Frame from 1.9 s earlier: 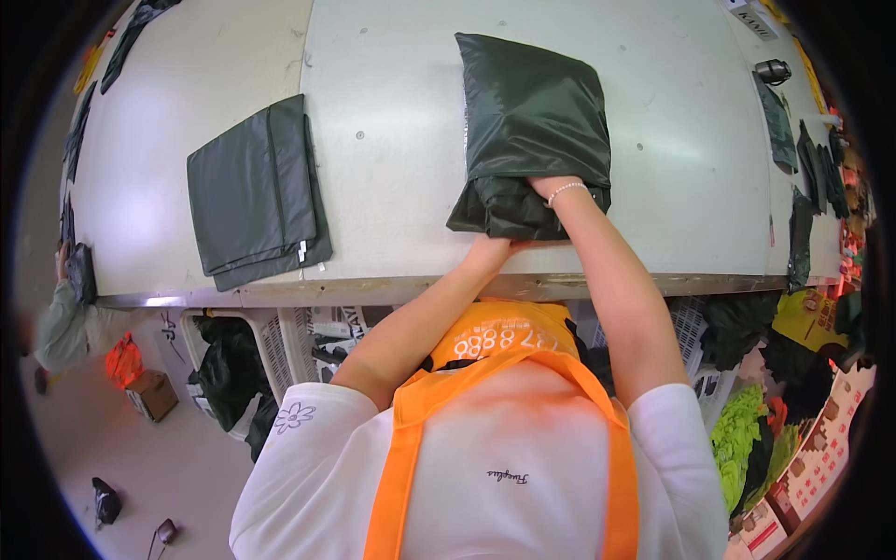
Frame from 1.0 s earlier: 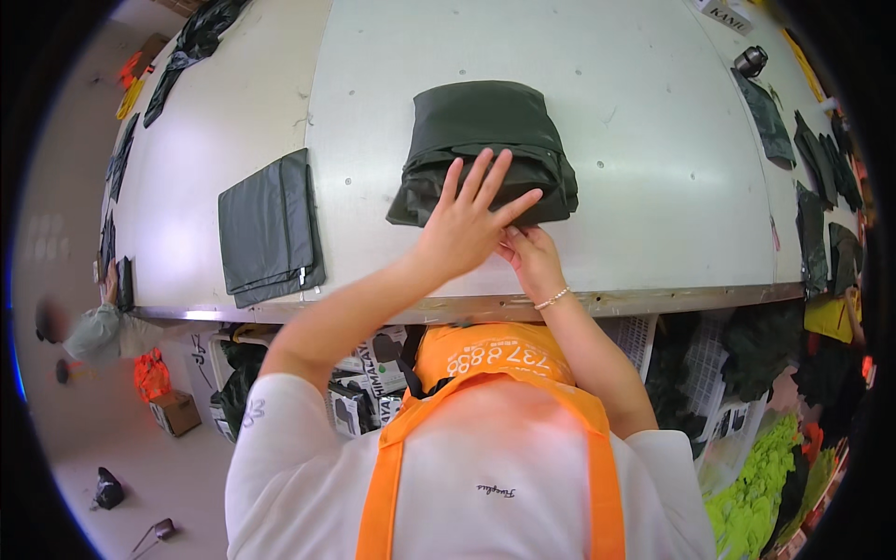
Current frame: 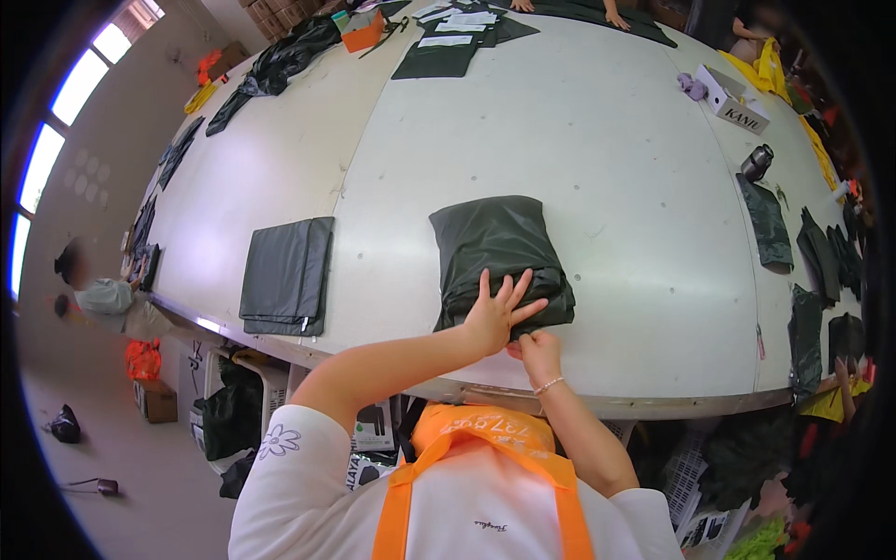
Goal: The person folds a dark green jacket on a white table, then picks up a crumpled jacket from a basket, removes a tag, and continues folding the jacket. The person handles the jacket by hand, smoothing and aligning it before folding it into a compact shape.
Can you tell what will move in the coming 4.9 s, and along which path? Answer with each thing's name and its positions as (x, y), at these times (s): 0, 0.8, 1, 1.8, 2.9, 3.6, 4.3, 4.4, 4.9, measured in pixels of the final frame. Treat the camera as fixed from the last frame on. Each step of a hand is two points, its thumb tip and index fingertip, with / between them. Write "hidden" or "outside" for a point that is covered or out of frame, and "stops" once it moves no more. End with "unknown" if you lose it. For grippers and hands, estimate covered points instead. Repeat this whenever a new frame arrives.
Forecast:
dark green pouch with folded jacket: (497, 260) (532, 259) (523, 259) (529, 275) (522, 324) (528, 340) (528, 346) (528, 343) (540, 336)
left hand: (512, 327)/(545, 299) (552, 297)/(589, 275) (547, 304)/(574, 289) (558, 316)/(578, 300) (561, 349)/(572, 318) (570, 304)/(579, 292) (576, 284)/(570, 286) (576, 284)/(569, 287) (586, 272)/(578, 273)
right hand: (520, 336)/(514, 345) (552, 320)/(557, 314) (567, 328)/(581, 324) (523, 362)/(527, 364) (577, 325)/(578, 322) (588, 306)/(590, 296) (590, 291)/(587, 292) (590, 302)/(588, 302) (571, 411)/(571, 404)

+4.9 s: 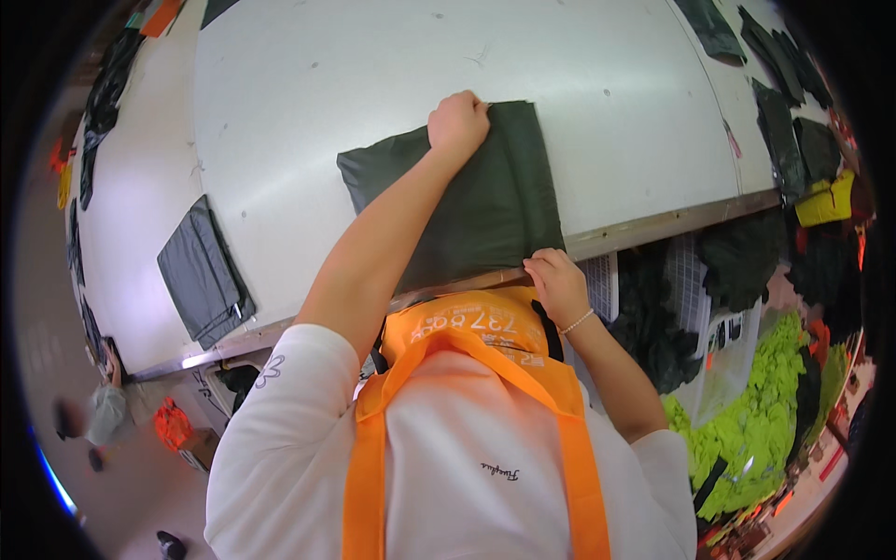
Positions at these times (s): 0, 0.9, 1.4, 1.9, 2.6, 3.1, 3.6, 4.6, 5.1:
dark green pouch with folded jacket: (462, 199) (372, 358) (340, 423) hidden hidden hidden hidden hidden hidden
crumpled dark green jacket: hidden hidden (624, 337) (624, 337) (630, 336) (659, 360) (652, 349) (754, 383) (727, 364)
left hand: (488, 104)/(480, 109) (373, 403)/(339, 414) (325, 418)/(303, 418) (601, 264)/(612, 233) (640, 226)/(649, 199) (654, 324)/(645, 327) (620, 320)/(625, 324) (747, 307)/(740, 297) (733, 358)/(735, 359)
right hand: (535, 271)/(532, 262) (420, 316)/(427, 277) (443, 403)/(441, 386) (608, 343)/(608, 344) (628, 346)/(625, 343) (642, 436)/(634, 428) (650, 433)/(644, 423) (765, 491)/(772, 477) (733, 404)/(723, 398)

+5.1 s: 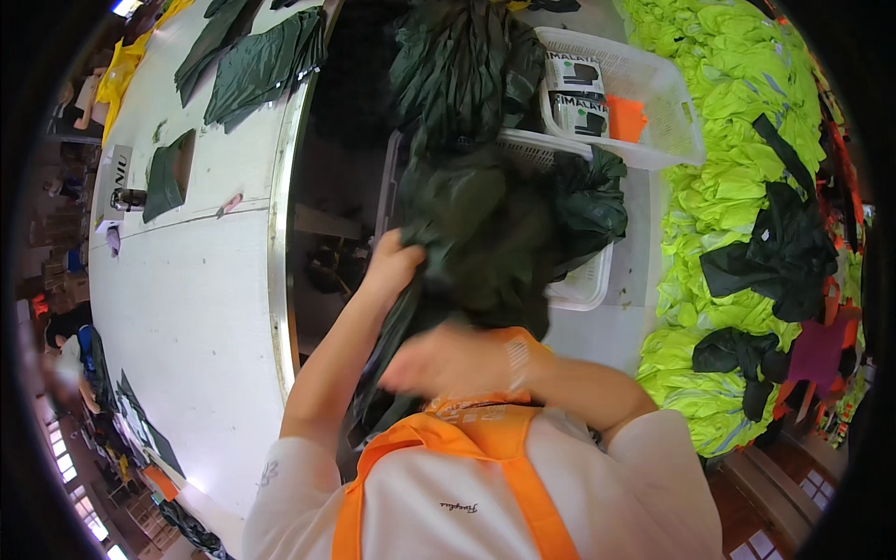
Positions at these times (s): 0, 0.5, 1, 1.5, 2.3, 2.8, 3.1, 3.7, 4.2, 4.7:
crumpled dark green jacket: (469, 238) (361, 368) (297, 270) (310, 346) (285, 320) (283, 328) (295, 325) (328, 318) (345, 323) (302, 351)
green fabric strip with white tag: hidden hidden (315, 332) (366, 344) (344, 354) (347, 373) (364, 379) (363, 345) (282, 306) (328, 385)
left hand: (427, 260)/(442, 242) (260, 472)/(257, 464) (288, 335)/(294, 311) (355, 368)/(343, 351) (303, 346)/(295, 326) (311, 360)/(304, 343) (326, 359)/(319, 335) (293, 334)/(318, 324) (310, 340)/(308, 307) (308, 358)/(304, 363)
right hand: (412, 369)/(408, 373) (442, 263)/(455, 254) (363, 380)/(310, 363) (372, 364)/(336, 308) (384, 377)/(350, 320) (376, 364)/(357, 329) (373, 360)/(360, 339) (348, 335)/(338, 333) (298, 323)/(276, 312) (331, 340)/(329, 333)

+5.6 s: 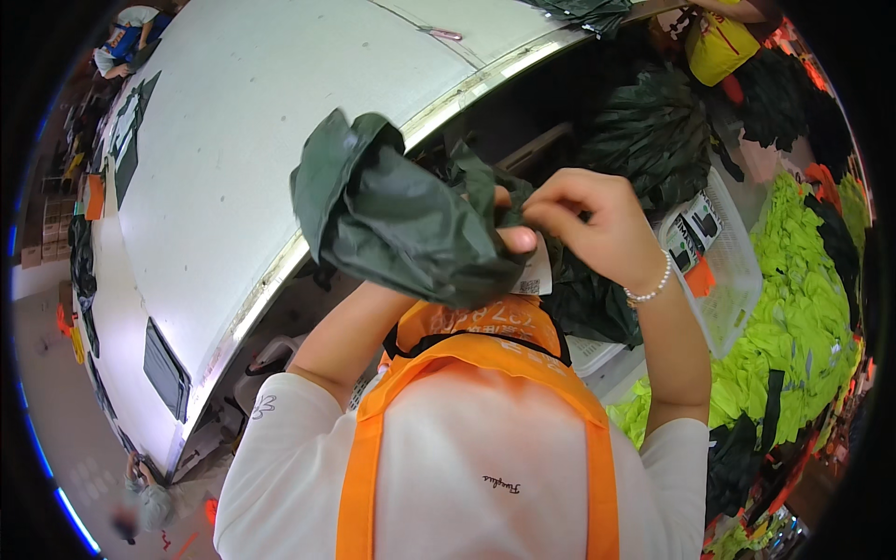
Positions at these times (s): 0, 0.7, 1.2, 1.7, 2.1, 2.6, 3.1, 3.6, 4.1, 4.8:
crumpled dark green jacket: (420, 224) (435, 238) (432, 211) (552, 168) (507, 221) (503, 221) (514, 237) (513, 242) (510, 243) (519, 255)
green fabric strip with white tag: (529, 252) (523, 231) (540, 215) (555, 200) (537, 213) (540, 226) (554, 239) (549, 263) (547, 264) (562, 283)
left hand: (537, 239)/(508, 210) (494, 219)/(434, 119) (491, 157)/(509, 119) (528, 211)/(527, 216) (534, 246)/(522, 228) (533, 260)/(524, 235) (528, 259)/(532, 255) (533, 272)/(531, 270) (535, 271)/(534, 261) (548, 292)/(542, 280)
right hand: (540, 214)/(542, 210) (569, 235)/(574, 233) (524, 245)/(549, 155) (581, 148)/(582, 181) (561, 221)/(565, 220) (556, 243)/(561, 234) (570, 243)/(572, 239) (563, 265)/(565, 261) (556, 273)/(558, 264) (578, 283)/(581, 293)

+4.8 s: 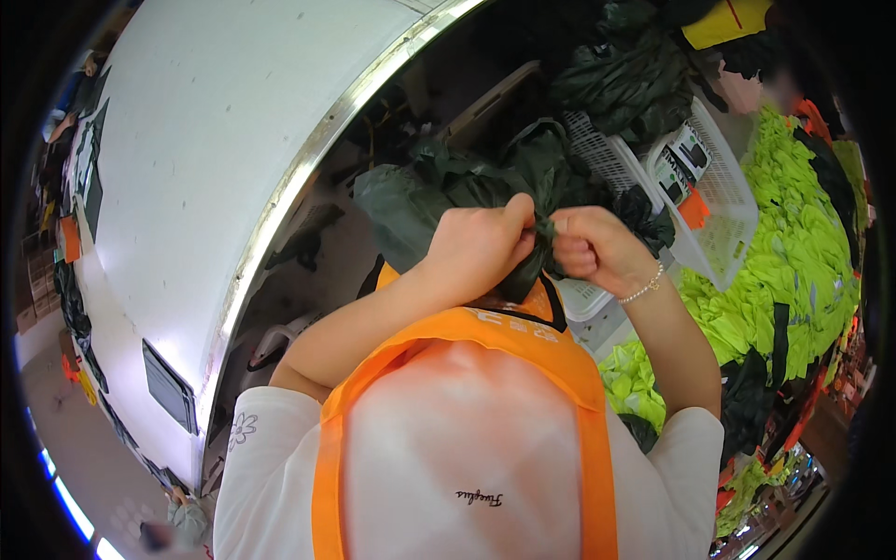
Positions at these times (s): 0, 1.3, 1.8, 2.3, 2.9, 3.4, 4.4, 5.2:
crumpled dark green jacket: (490, 199) (504, 218) (487, 209) (170, 150) (134, 230) (104, 204) stops
green fabric strip with white tag: (543, 224) (550, 213) (496, 180) (682, 107) (266, 14) (248, 105) stops
green fabric strip with white tag: hidden hidden hidden (395, 255) (395, 255) (395, 255) (252, 256) (279, 155)
left hand: (528, 236)/(519, 224) (530, 216)/(520, 198) (493, 183)/(474, 159) unknown
right hand: (560, 222)/(566, 233) (610, 217)/(597, 221) (533, 197)/(536, 193) (744, 83)/(740, 83) (227, 48)/(219, 39) (290, 209)/(282, 201) (251, 254)/(253, 254) (303, 140)/(318, 128)

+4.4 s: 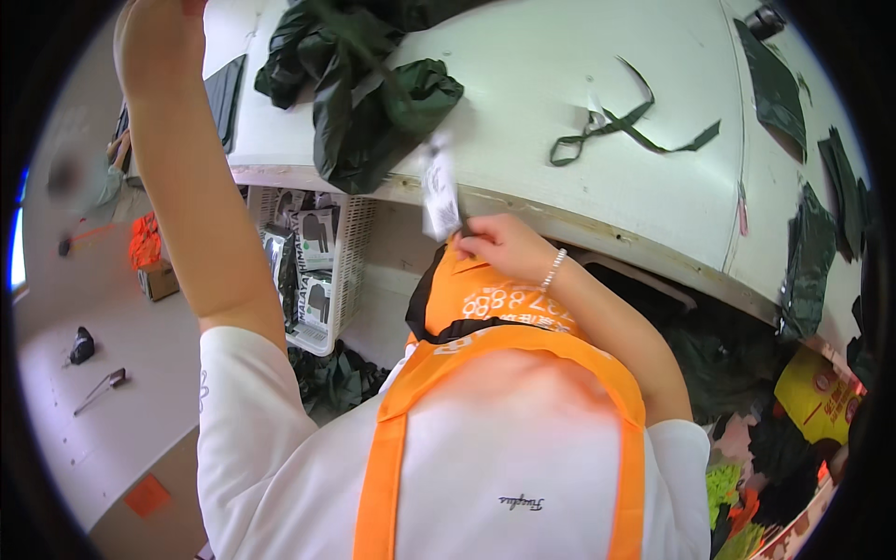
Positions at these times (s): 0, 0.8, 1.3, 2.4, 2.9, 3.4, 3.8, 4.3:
green fabric strip with white tag: (438, 189) (563, 181) (578, 186) (649, 185) (646, 186) (647, 182) (642, 181) (539, 190)
left hand: outside (448, 129)/(447, 99) (581, 175)/(584, 157) (606, 193)/(602, 167) (602, 193)/(598, 168) unknown
right hand: (468, 246)/(462, 234) (591, 217)/(603, 219) (585, 196)/(583, 189) (677, 147)/(665, 122) (673, 143)/(661, 118) (673, 138)/(659, 116) (670, 137)/(656, 113) (555, 147)/(548, 127)

